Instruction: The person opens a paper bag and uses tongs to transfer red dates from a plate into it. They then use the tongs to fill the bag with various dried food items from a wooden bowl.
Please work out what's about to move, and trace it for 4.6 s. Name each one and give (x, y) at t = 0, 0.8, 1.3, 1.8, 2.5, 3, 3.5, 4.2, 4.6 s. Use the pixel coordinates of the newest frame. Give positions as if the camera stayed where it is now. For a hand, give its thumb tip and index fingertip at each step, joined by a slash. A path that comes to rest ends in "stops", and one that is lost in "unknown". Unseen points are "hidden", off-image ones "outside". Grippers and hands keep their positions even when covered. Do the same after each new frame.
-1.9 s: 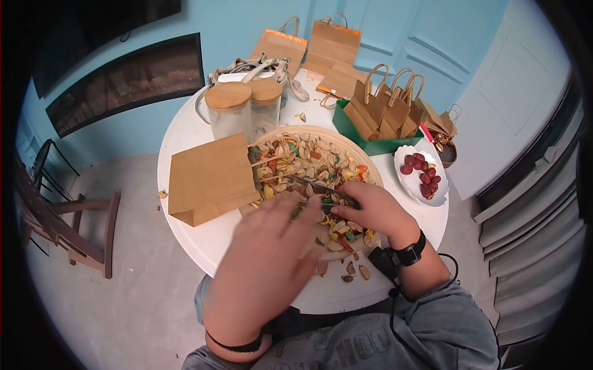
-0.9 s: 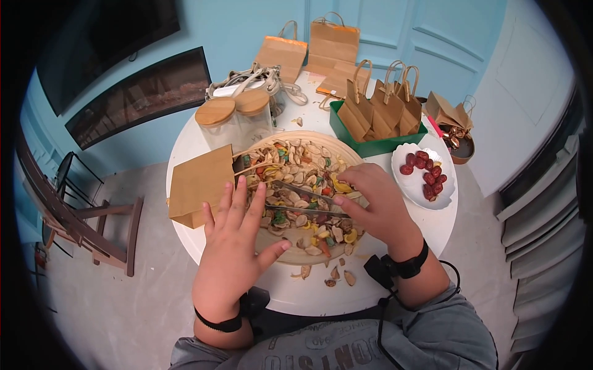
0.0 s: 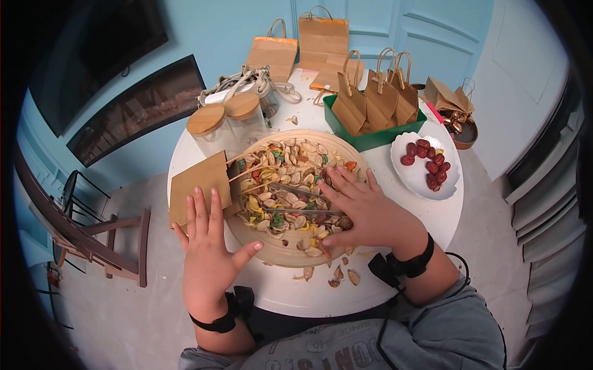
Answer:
brown paper bag: (200, 184) (200, 184) (200, 184) (202, 185) (195, 184) (190, 183) (171, 180) (225, 182) (233, 181)
metal tongs: (304, 203) (304, 203) (304, 203) (301, 203) (313, 188) (315, 201) (313, 198) (332, 182) (351, 146)
clump of dried food pieces: hidden hidden hidden hidden hidden hidden (283, 191) (301, 154) (314, 127)
right hand: (324, 246)/(322, 182) (325, 246)/(320, 189) (324, 232)/(317, 186) (323, 222)/(313, 198) (332, 208)/(324, 178) (335, 213)/(330, 193) (333, 213)/(335, 195) (341, 197)/(347, 186) (366, 172)/(372, 159)

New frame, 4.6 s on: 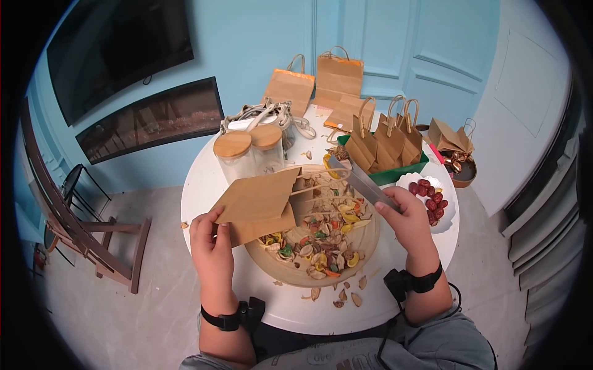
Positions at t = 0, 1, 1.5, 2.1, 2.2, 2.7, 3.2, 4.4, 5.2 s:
brown paper bag: (257, 204) (263, 208) (265, 205) (231, 199) (233, 200) (235, 200) (241, 200) (240, 200) (221, 214)
metal tongs: (363, 183) (341, 214) (342, 211) (362, 185) (360, 194) (334, 229) (337, 221) (330, 226) (331, 228)
clump of dried food pieces: (333, 165) (306, 211) hidden hidden hidden hidden hidden hidden hidden
left hand: (222, 224)/(220, 210) (228, 225)/(226, 210) (229, 226)/(227, 209) (201, 220)/(200, 207) (197, 220)/(195, 207) (199, 221)/(198, 208) (202, 222)/(202, 207) (223, 238)/(215, 213) (168, 250)/(160, 229)
right hand: (374, 206)/(380, 195) (363, 230)/(366, 213) (360, 231)/(364, 209) (372, 207)/(380, 194) (370, 209)/(378, 203) (347, 241)/(349, 225) (352, 232)/(356, 223) (349, 240)/(352, 226) (349, 240)/(350, 224)

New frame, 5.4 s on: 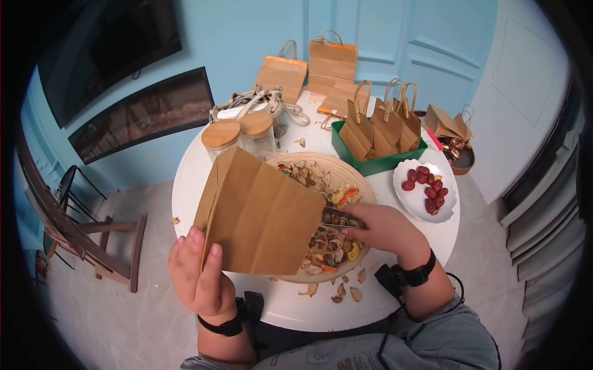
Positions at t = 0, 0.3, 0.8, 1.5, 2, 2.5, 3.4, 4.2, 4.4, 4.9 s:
brown paper bag: (258, 216) (250, 212) (224, 216) (216, 219) (155, 189) (230, 196) (216, 202) stops
metal tongs: (337, 219) (333, 219) (330, 217) (328, 217) (327, 216) (325, 215) (318, 216) (312, 214) (317, 214) (318, 213)
left hand: (205, 262)/(208, 243) (196, 260)/(201, 238) (172, 268)/(162, 249) (165, 270)/(150, 251) (140, 227)/(136, 215) (221, 242)/(204, 209) outside outside/(217, 364) (219, 364)/(213, 353) outside/(201, 365)

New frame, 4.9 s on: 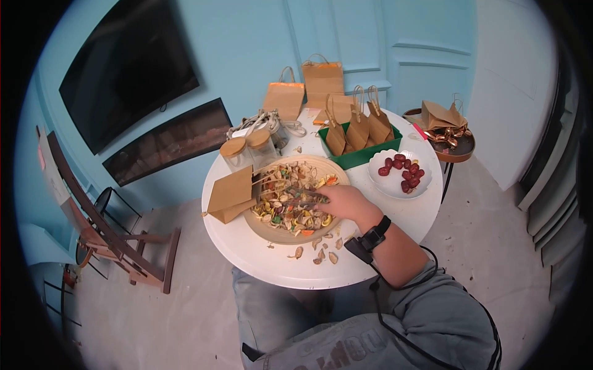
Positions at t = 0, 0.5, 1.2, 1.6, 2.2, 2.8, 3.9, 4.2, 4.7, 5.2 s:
metal tongs: (306, 198) (305, 199) (312, 197) (317, 193) hidden hidden (308, 198) stops
black plastic cover: hidden hidden hidden (191, 349) (183, 336) hidden hidden hidden hidden hidden
left hand: (218, 344)/(214, 335) (210, 356)/(203, 347) outside/(212, 368) (174, 357)/(160, 334) (94, 314)/(95, 223) (155, 298)/(159, 247) outside outside (256, 307)/(232, 269) (276, 239)/(254, 199)
right hand: (316, 208)/(318, 198) (317, 208)/(319, 196) (318, 207)/(319, 195) (299, 224)/(290, 199) (287, 280)/(264, 245) (278, 296)/(283, 275) (370, 243)/(364, 207) (394, 249)/(388, 219) (355, 265)/(348, 222) (300, 217)/(297, 177)

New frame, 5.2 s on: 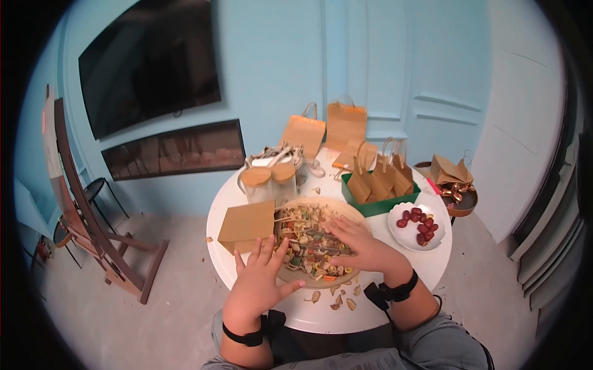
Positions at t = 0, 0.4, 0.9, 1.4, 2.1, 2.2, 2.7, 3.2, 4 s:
brown paper bag: (247, 226) (247, 226) (247, 226) (241, 219) (236, 230) (232, 231) (244, 235) (248, 255) (250, 264)
metal tongs: (322, 246) (322, 246) (322, 246) (321, 242) (327, 244) (324, 243) (362, 218) (418, 232) (416, 220)
red date: hidden hidden hidden hidden hidden hidden hidden (398, 223) (394, 210)
left hand: (302, 283)/(283, 239) (301, 272)/(283, 232) (295, 257)/(276, 224) (279, 231)/(276, 216) (225, 223)/(224, 223) (216, 224)/(215, 219) (221, 229)/(221, 226) (229, 243)/(225, 242) (232, 248)/(228, 248)
right hand: (330, 263)/(327, 222) (329, 271)/(325, 234) (332, 260)/(331, 227) (336, 256)/(332, 236) (336, 257)/(335, 233) (335, 257)/(334, 234) (367, 235)/(372, 209) (420, 243)/(428, 235) (419, 236)/(428, 231)

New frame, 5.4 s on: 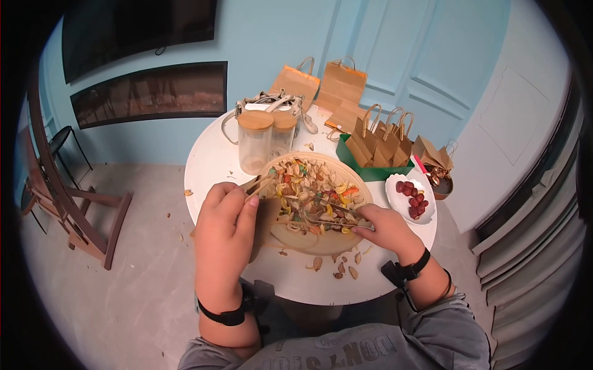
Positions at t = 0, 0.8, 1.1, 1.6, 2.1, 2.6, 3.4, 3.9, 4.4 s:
brown paper bag: (258, 220) (257, 216) (256, 212) (247, 197) (254, 195) (228, 192) (223, 195) (217, 198) (225, 192)
metal tongs: (339, 216) (337, 193) (320, 188) (348, 184) (331, 211) (331, 205) (312, 205) (348, 175) (336, 204)
clump of dried food pieces: (313, 211) (310, 187) (256, 185) hidden hidden hidden hidden hidden hidden
clump of dried food pieces: hidden hidden hidden hidden hidden (311, 198) (276, 199) hidden hidden
left hand: (253, 198)/(247, 201) (246, 197)/(243, 198) (247, 198)/(242, 199) (239, 192)/(233, 197) (248, 189)/(241, 194) (265, 189)/(258, 192) (256, 192)/(250, 194) (258, 188)/(253, 192) (260, 186)/(253, 196)
right hand: (355, 231)/(358, 213) (357, 206)/(368, 201) (358, 206)/(366, 191) (366, 215)/(372, 193) (341, 228)/(350, 214) (338, 215)/(348, 211) (332, 215)/(347, 205) (362, 192)/(370, 189) (348, 212)/(354, 215)

